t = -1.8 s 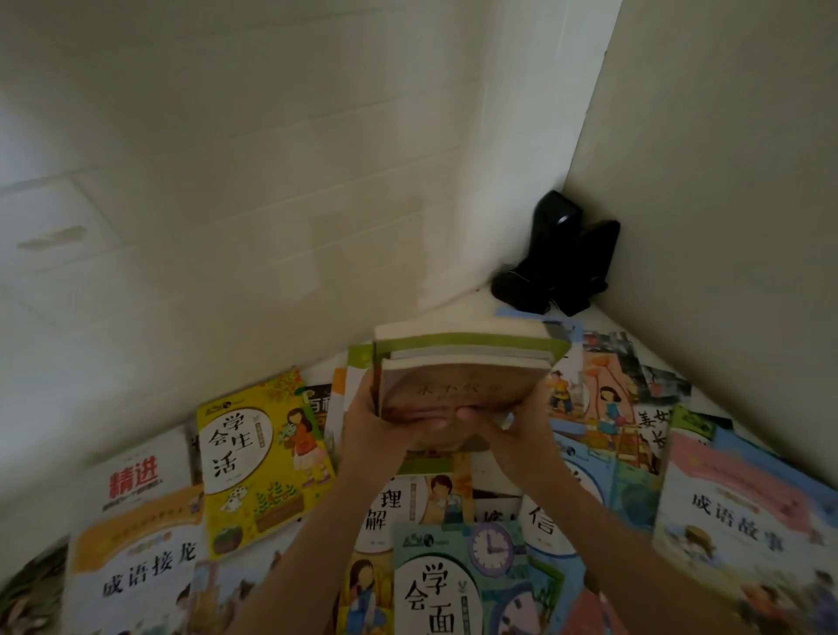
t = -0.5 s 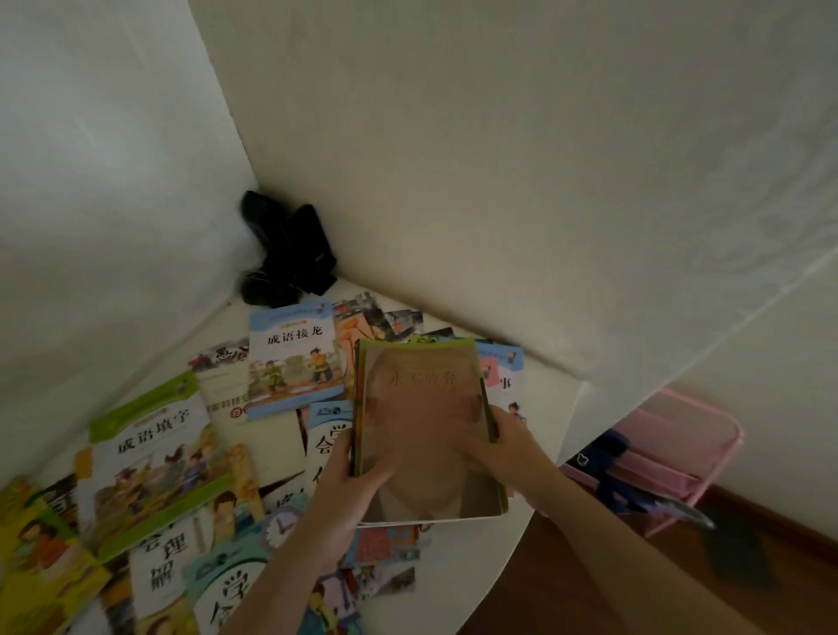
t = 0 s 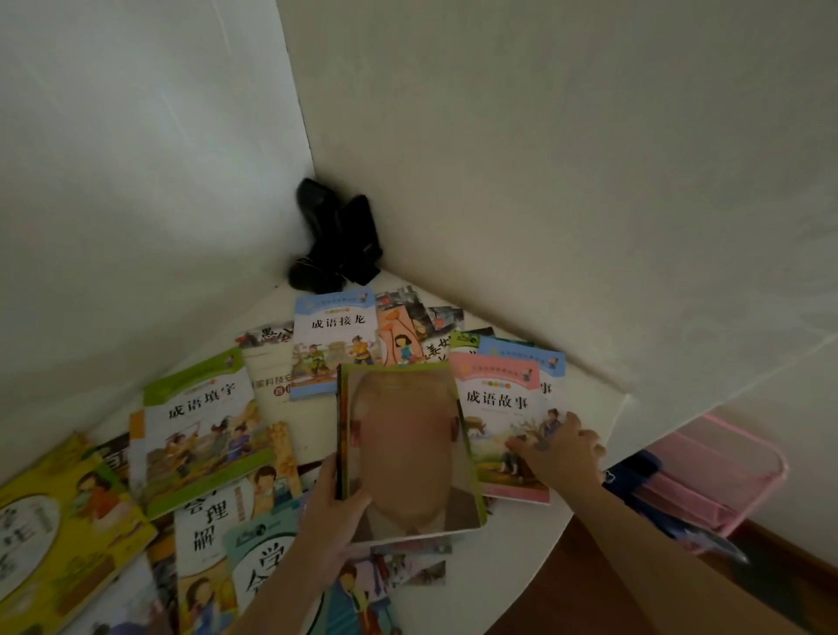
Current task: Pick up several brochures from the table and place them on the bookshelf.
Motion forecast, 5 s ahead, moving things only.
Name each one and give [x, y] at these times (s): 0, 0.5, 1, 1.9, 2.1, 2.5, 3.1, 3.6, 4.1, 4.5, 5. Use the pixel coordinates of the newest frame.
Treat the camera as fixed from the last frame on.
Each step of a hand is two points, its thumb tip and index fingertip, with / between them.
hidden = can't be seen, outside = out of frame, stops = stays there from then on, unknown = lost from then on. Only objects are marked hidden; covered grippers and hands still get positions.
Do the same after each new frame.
stack of books with portrait cover and green book: [407, 452] [414, 434] [350, 439] [349, 447] [349, 444] [354, 411] [409, 375] [399, 377] outside hidden hidden
pink and blue idiom story books: [504, 419] [505, 422] [491, 406] [363, 433] [364, 437] [380, 422] [418, 418] [408, 411] outside hidden hidden
left hand: [378, 473]/[364, 447] [383, 452]/[371, 430] [320, 463]/[295, 428] [311, 433]/[311, 434] [345, 471]/[313, 436] [339, 481]/[303, 411] [393, 450]/[353, 389] [377, 442]/[341, 382] unknown
right hand: [508, 438]/[565, 422] [521, 432]/[552, 430] [527, 406]/[538, 400] [383, 426]/[398, 432] [374, 442]/[395, 425] [374, 454]/[379, 408] [401, 444]/[446, 371] [427, 440]/[437, 385] outside unknown

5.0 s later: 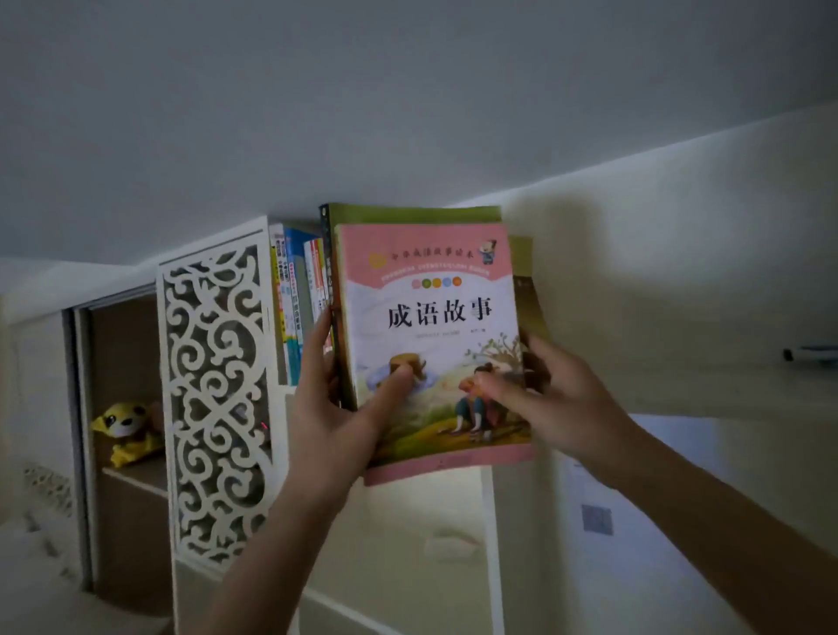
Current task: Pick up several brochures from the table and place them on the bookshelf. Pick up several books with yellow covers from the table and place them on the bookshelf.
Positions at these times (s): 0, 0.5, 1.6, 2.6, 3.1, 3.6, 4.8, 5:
stack of books with portrait cover and green book: [427, 340] [540, 298] [506, 304] [509, 305] [540, 395] hidden hidden hidden
pink and blue idiom story books: [435, 348] [557, 301] [531, 305] [540, 302] [570, 395] hidden hidden hidden
left hand: [407, 377]/[348, 301] [544, 314]/[477, 278] [510, 371]/[479, 302] [501, 381]/[518, 328] [553, 497]/[565, 483] outside outside outside
right hand: [482, 383]/[481, 338] [581, 330]/[575, 302] [503, 376]/[537, 286] [515, 373]/[543, 299] [658, 497]/[642, 480] outside outside outside

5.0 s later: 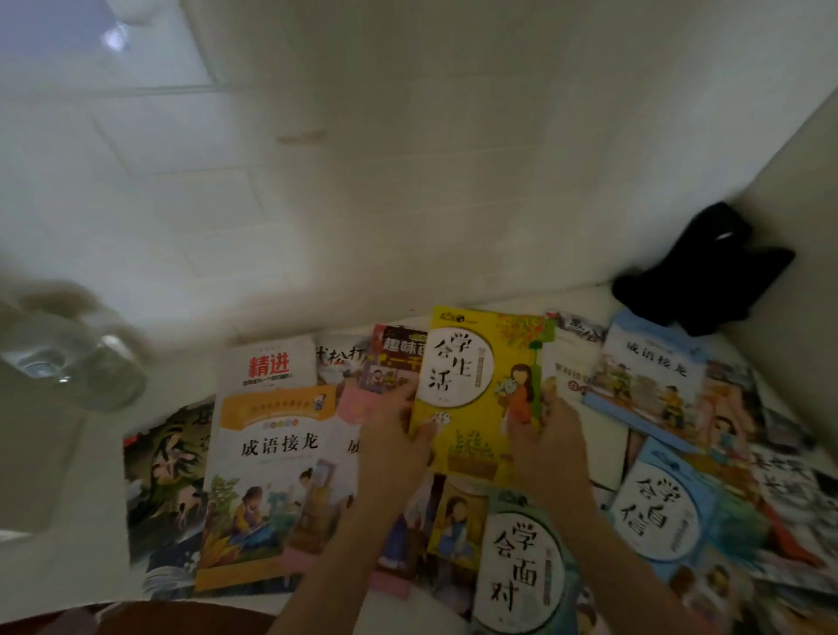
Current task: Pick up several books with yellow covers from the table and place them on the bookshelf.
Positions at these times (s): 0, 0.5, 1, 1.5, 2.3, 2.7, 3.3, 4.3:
bunch of books with yellow front cover: [482, 395] [525, 370] [567, 579] [539, 477] [723, 548] [739, 541] [683, 374] [646, 378]
left hand: [429, 419]/[426, 383] [491, 410]/[474, 355] [510, 590]/[488, 523] [491, 522]/[471, 442] [653, 514]/[621, 481] [668, 515]/[649, 472] [657, 383]/[640, 363] [595, 398]/[581, 342]
right hand: [513, 391]/[516, 405] [546, 399]/[549, 396] [588, 614]/[612, 605] [554, 521]/[565, 495] [702, 562]/[737, 567] [708, 570]/[754, 575] [679, 393]/[711, 392] [644, 416]/[654, 406]

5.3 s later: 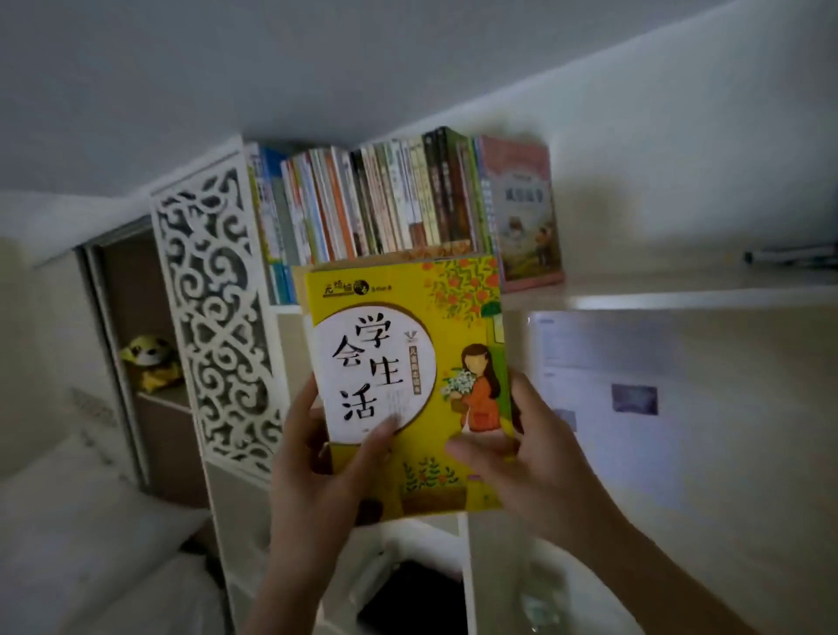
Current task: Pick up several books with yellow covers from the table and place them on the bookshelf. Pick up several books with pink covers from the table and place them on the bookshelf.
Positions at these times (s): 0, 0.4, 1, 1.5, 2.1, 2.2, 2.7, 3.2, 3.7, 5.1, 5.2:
bunch of books with yellow front cover: [409, 390] [509, 163] [541, 213] [523, 210] [525, 209] [526, 209] [524, 208] [530, 206] hidden hidden hidden
left hand: [391, 431]/[345, 366] [500, 200]/[435, 171] [525, 269]/[491, 207] [518, 275]/[501, 176] [514, 277]/[492, 177] [516, 272]/[498, 177] [514, 273]/[504, 190] [482, 288]/[488, 254] outside outside outside
right hand: [452, 440]/[464, 364] [542, 217]/[551, 148] [570, 244]/[570, 196] [509, 274]/[542, 182] [510, 280]/[555, 182] [509, 282]/[557, 183] [506, 276]/[552, 185] [509, 291]/[522, 231] outside outside outside

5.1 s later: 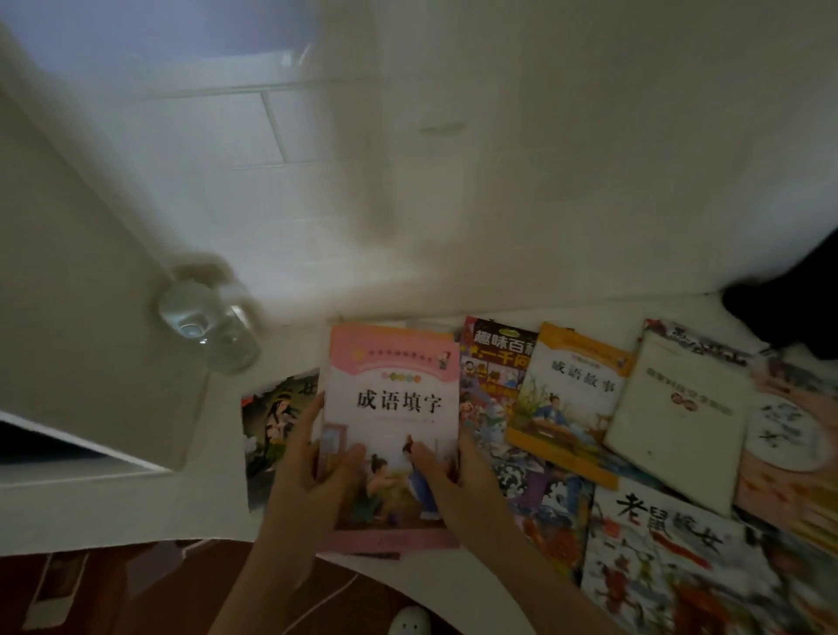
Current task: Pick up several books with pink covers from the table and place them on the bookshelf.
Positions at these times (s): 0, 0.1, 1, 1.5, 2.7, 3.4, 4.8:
bunch of books with pink front cover: [390, 439] [443, 426] [622, 394] [606, 384] outside [683, 367] [550, 376]
left hand: [361, 447]/[341, 393] [402, 431]/[384, 382] [559, 384]/[539, 358] [523, 370]/[524, 361] [812, 436]/[780, 359] [622, 374]/[603, 338] [507, 385]/[483, 356]
right hand: [418, 444]/[424, 418] [470, 432]/[462, 425] [681, 447]/[752, 432] [691, 446]/[739, 429] outside [654, 412]/[674, 385] [663, 451]/[720, 445]

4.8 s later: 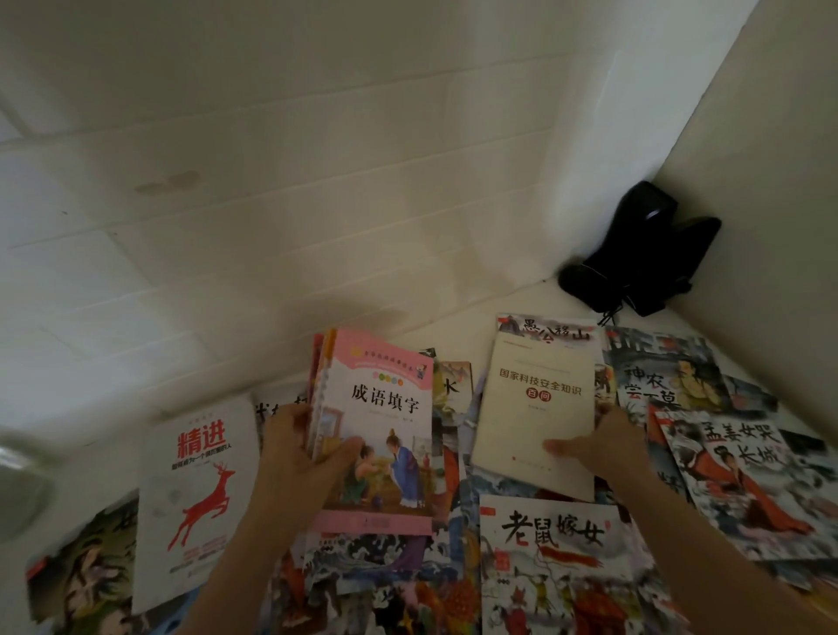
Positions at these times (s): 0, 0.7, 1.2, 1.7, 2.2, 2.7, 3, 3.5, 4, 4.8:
bunch of books with pink front cover: [375, 432] [470, 454] [472, 456] [436, 460] [467, 455] [438, 408] [305, 392] hidden hidden hidden
cream book with red title: [537, 414] [560, 415] [581, 409] [518, 408] [480, 455] [436, 461] [280, 501] hidden hidden hidden
left hand: [357, 442]/[325, 415] [451, 457]/[425, 439] [451, 458]/[424, 439] [431, 430]/[432, 424] [461, 485]/[424, 425] [408, 481]/[369, 417] [280, 506]/[178, 431] unknown
right hand: [536, 448]/[584, 422] [584, 431]/[605, 415] [630, 414]/[630, 408] [583, 406]/[572, 396] [494, 484]/[519, 417] [450, 474]/[484, 417] [363, 477]/[381, 387] unknown

